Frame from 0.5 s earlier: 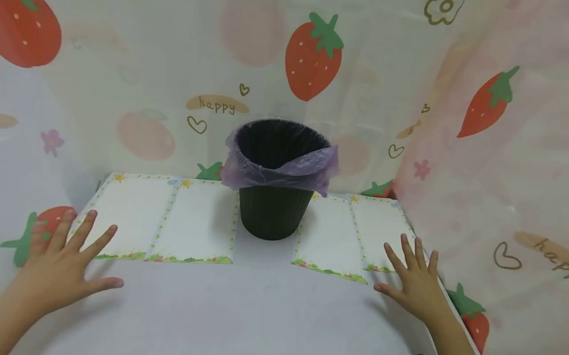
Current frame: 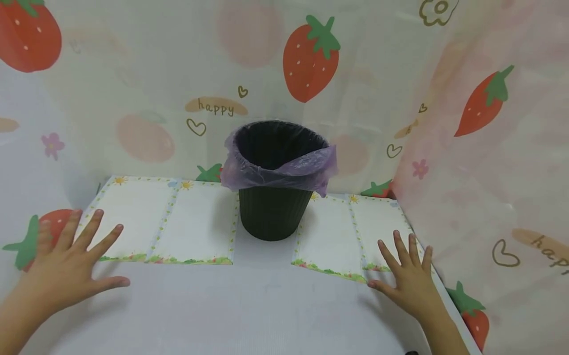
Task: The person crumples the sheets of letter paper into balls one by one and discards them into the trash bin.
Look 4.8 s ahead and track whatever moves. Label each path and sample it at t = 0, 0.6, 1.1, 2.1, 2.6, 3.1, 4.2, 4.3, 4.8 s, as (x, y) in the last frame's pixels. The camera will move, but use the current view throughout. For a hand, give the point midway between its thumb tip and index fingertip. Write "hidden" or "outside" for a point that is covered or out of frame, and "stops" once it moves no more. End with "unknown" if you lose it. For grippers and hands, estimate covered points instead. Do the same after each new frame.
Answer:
white letter paper with decorated border: (196, 220) (196, 220) (196, 220) (196, 220) (196, 220) (196, 221) (189, 250) (187, 254) (185, 260)
right hand: (363, 257) (346, 252) (318, 253) (247, 242) (224, 238) (223, 249) (220, 245) (219, 236) (215, 226)

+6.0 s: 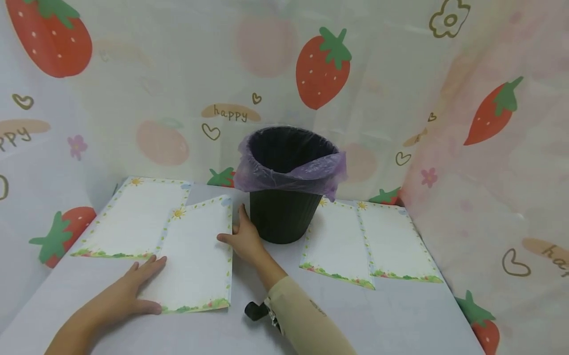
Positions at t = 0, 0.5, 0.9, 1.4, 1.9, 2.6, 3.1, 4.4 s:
white letter paper with decorated border: (196, 256) (194, 255) (184, 248) (187, 234) (219, 216) (271, 226) (270, 228) (277, 240)
left hand: (171, 275) (169, 273) (163, 258) (148, 238) (174, 230) (245, 220) (266, 226) (266, 233)
right hand: (231, 217) (222, 235) (218, 233) (224, 230) (257, 224) (294, 221) (288, 225) (279, 239)

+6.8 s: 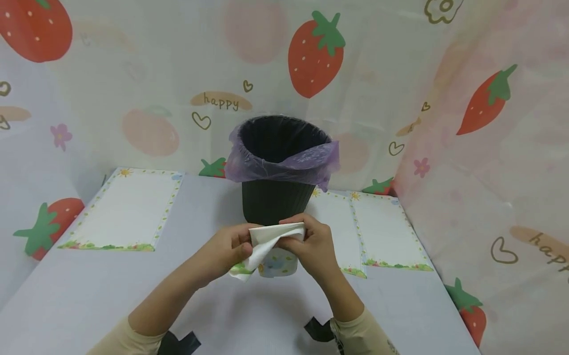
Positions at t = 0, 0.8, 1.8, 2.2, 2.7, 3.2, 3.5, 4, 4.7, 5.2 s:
white letter paper with decorated border: (271, 248) (267, 252) (256, 254) (268, 259) (270, 260) (262, 258) (266, 258) (267, 257) (263, 260) (252, 251)
left hand: (264, 235) (265, 242) (257, 235) (262, 243) (265, 248) (264, 241) (265, 243) (270, 245) (264, 240) (255, 228)
right hand: (274, 230) (267, 229) (263, 235) (272, 234) (271, 228) (264, 231) (264, 230) (267, 228) (265, 232) (264, 244)

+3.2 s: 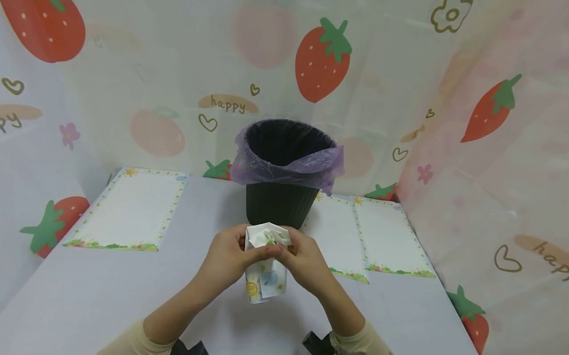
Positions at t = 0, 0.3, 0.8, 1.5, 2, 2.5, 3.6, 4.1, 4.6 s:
white letter paper with decorated border: (267, 260) (270, 260) (271, 259) (267, 262) (256, 253) (277, 242) (269, 238) (269, 240) (287, 236)
left hand: (269, 243) (270, 245) (275, 247) (268, 242) (260, 230) (269, 241) (267, 234) (270, 239) (275, 246)
right hand: (268, 233) (269, 232) (271, 230) (270, 234) (268, 246) (278, 225) (263, 236) (262, 239) (275, 239)

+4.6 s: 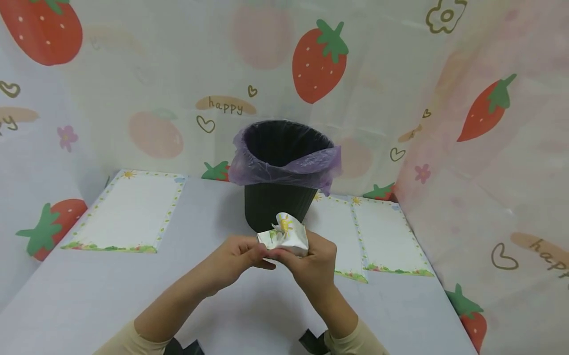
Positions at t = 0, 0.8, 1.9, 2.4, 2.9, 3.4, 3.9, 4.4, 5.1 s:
white letter paper with decorated border: (285, 236) (278, 248) (259, 236) (272, 239) (272, 247) (272, 232) (269, 235) (278, 247) (270, 241)
left hand: (273, 246) (274, 242) (252, 223) (270, 240) (269, 252) (264, 228) (269, 234) (273, 251) (270, 239)
right hand: (273, 239) (269, 246) (262, 242) (276, 241) (276, 244) (278, 234) (271, 240) (272, 244) (271, 234)

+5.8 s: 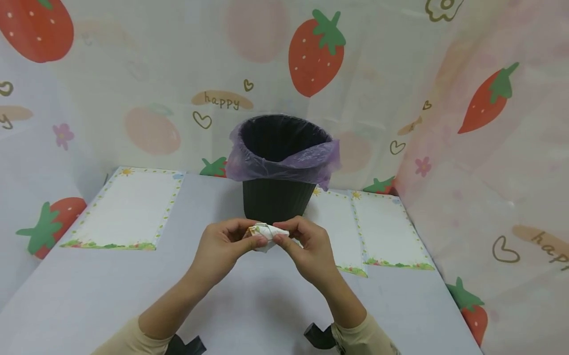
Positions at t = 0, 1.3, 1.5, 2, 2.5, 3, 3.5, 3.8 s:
white letter paper with decorated border: (267, 236) (280, 219) (280, 219) (282, 217) (284, 217) (289, 209) (296, 170) (298, 140)
left hand: (264, 232) (238, 170) (237, 160) (246, 141) stops
right hand: (271, 231) (288, 215) (288, 215) (290, 214) (293, 213) (298, 206) (304, 169) (304, 140)

